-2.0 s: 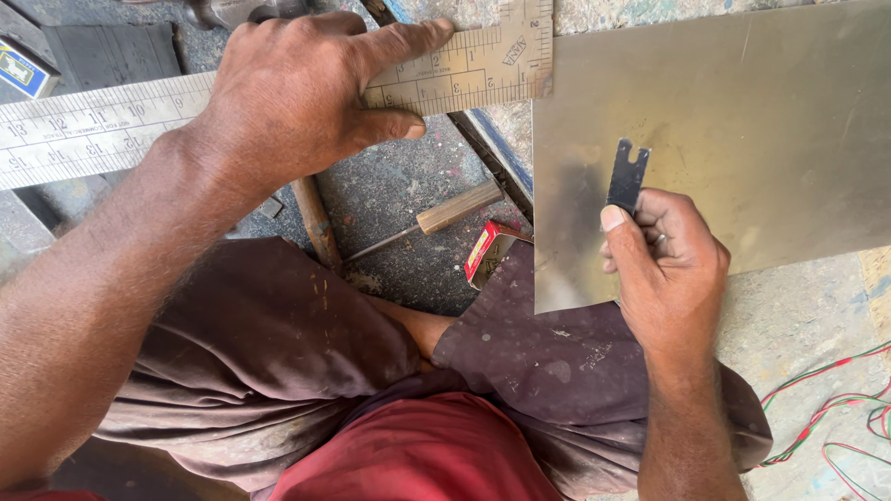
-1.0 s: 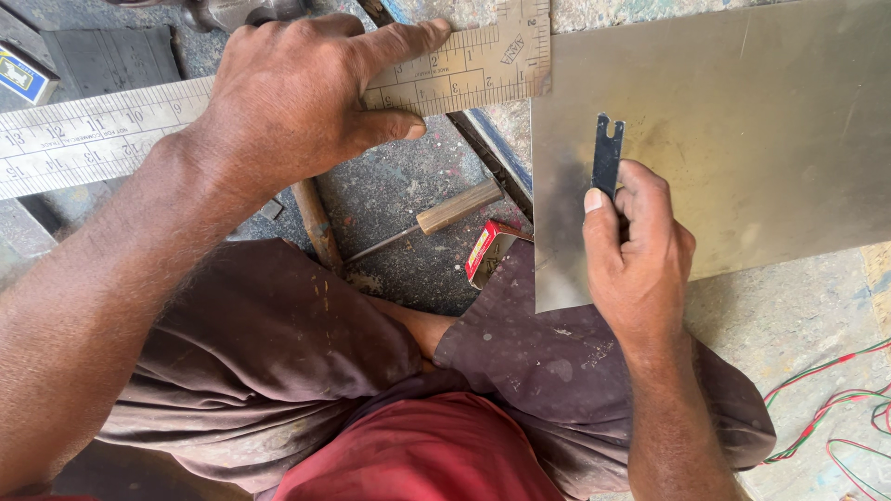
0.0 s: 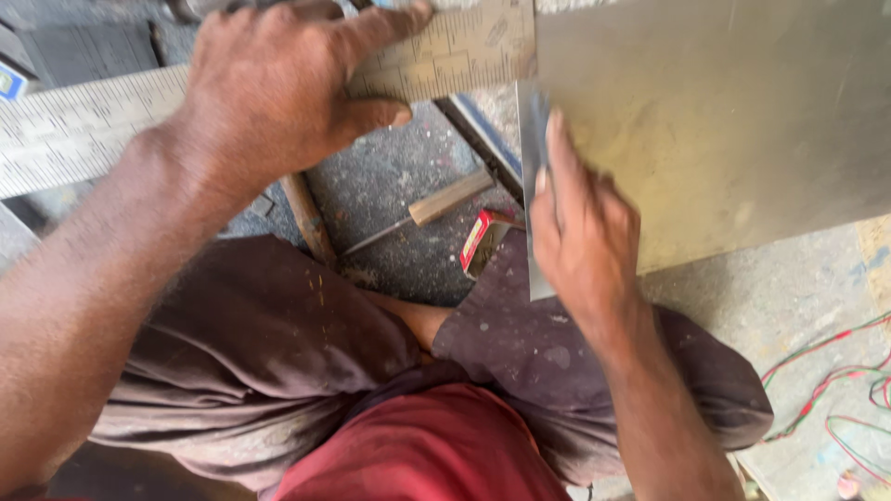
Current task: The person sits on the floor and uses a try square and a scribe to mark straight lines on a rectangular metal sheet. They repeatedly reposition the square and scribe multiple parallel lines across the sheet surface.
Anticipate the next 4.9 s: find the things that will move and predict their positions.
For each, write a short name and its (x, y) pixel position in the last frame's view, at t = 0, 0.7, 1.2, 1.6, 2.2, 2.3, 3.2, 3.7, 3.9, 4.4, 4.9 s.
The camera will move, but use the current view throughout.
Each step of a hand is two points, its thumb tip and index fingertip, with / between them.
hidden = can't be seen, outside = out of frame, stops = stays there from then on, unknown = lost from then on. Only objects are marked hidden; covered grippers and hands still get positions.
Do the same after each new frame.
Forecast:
steel L-shaped try square: (114, 122) (105, 121) (107, 121) (105, 124) (99, 128) (100, 127) (98, 132) (96, 127) (134, 122) (190, 113) (190, 112)
flat dark metal scribe blade: (540, 136) (580, 112) (652, 112) (648, 127) (593, 106) (581, 105) (562, 86) (627, 190) stops
left hand: (400, 120)/(413, 6) (400, 120)/(414, 4) (397, 120)/(414, 4) (399, 120)/(413, 5) (397, 123)/(412, 8) (397, 123)/(411, 8) (397, 126)/(411, 10) (406, 128)/(422, 7) (432, 129)/(454, 7) (457, 110)/outside (458, 107)/(472, 3)
right hand: (547, 179)/(562, 117) (576, 157)/(603, 100) (661, 144)/(672, 146) (637, 131)/(649, 123) (592, 128)/(594, 95) (581, 128)/(592, 76) (570, 102)/(572, 60) (625, 207)/(631, 184) (628, 213)/(635, 204) (630, 209)/(637, 199) (629, 206)/(636, 196)

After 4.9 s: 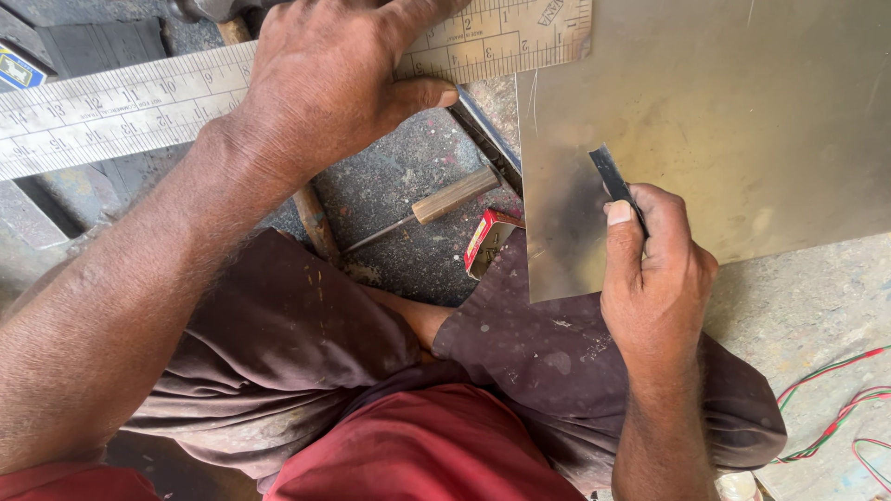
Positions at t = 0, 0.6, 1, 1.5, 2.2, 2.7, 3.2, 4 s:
steel L-shaped try square: (167, 100) (186, 87) (176, 77) outside outside outside outside outside
left hand: (444, 100)/outside (451, 104)/outside (567, 74)/outside unknown

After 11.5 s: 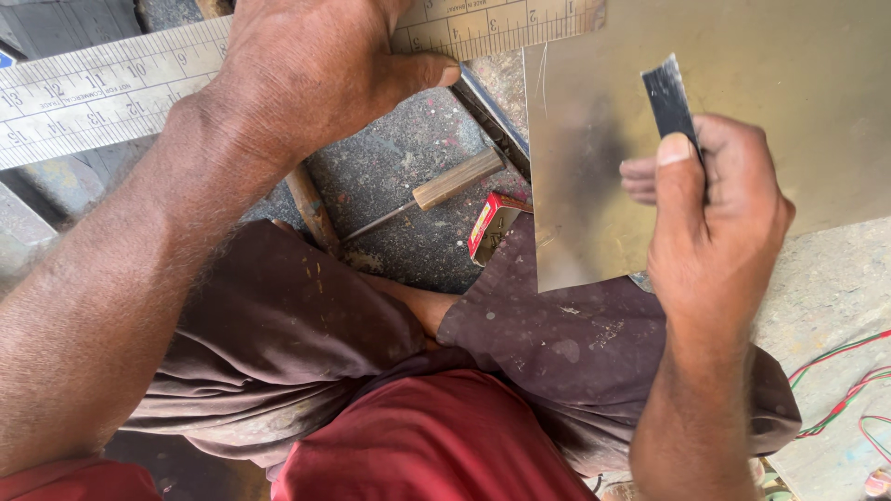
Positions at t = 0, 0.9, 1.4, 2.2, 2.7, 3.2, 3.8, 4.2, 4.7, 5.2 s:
steel L-shaped try square: hidden (131, 82) (152, 87) (152, 84) (146, 90) (198, 74) (226, 52) (235, 47) stops
flat dark metal scribe blade: (672, 114) (635, 54) (660, 48) (654, 191) (642, 241) (669, 199) (629, 182) (646, 163) stops
right hand: (681, 141)/(679, 126) (643, 77)/(649, 25) (687, 71)/(678, 19) (682, 220)/(675, 169) (655, 260)/(647, 229) (697, 219)/(694, 192) (648, 203)/(648, 178) (669, 183)/(670, 164) (667, 179)/(670, 165) (663, 179)/(663, 163)

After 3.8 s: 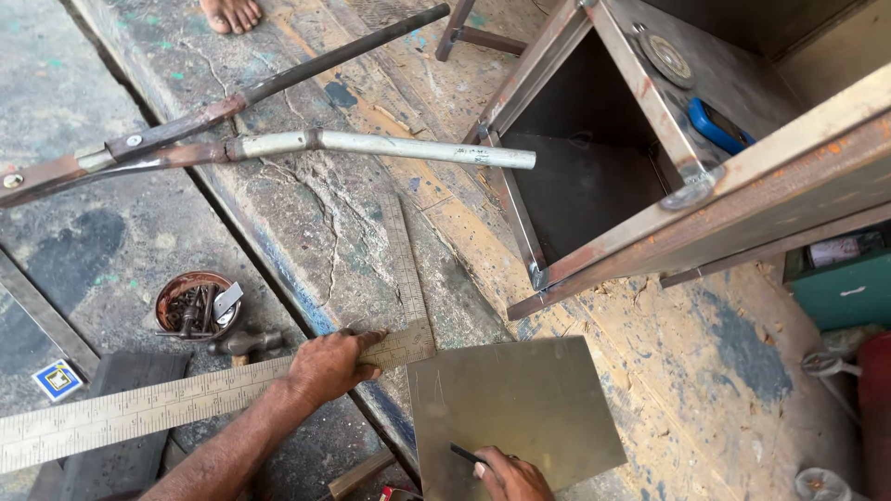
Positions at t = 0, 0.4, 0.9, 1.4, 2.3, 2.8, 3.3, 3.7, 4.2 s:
flat dark metal scribe blade: (469, 456) (474, 442) (475, 440) (473, 440) (467, 450) (465, 458) (468, 465) (466, 463) (465, 455)
right hand: (481, 467)/(478, 454) (486, 450)/(486, 443) (486, 449)/(487, 446) (484, 449)/(483, 445) (478, 462)/(478, 452) (474, 474)/(476, 466) stops

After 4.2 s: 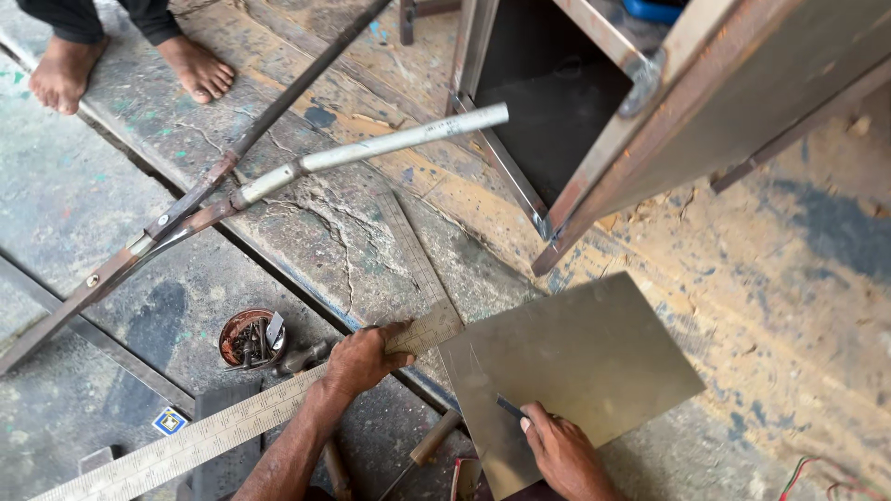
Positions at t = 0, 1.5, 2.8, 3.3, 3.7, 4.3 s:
steel L-shaped try square: (303, 390) (319, 381) stops
flat dark metal scribe blade: (512, 409) (516, 411) (526, 404) (518, 346) (508, 338) (503, 338)
left hand: (411, 362)/(408, 324) (429, 361)/(425, 320) (433, 360)/(422, 341) (433, 362)/(420, 348) (433, 361)/(422, 340) (434, 361)/(421, 341)
right hand: (526, 423)/(528, 415) (526, 420)/(528, 413) (539, 408)/(539, 403) (527, 353)/(521, 335) (517, 345)/(504, 328) (510, 343)/(496, 323)

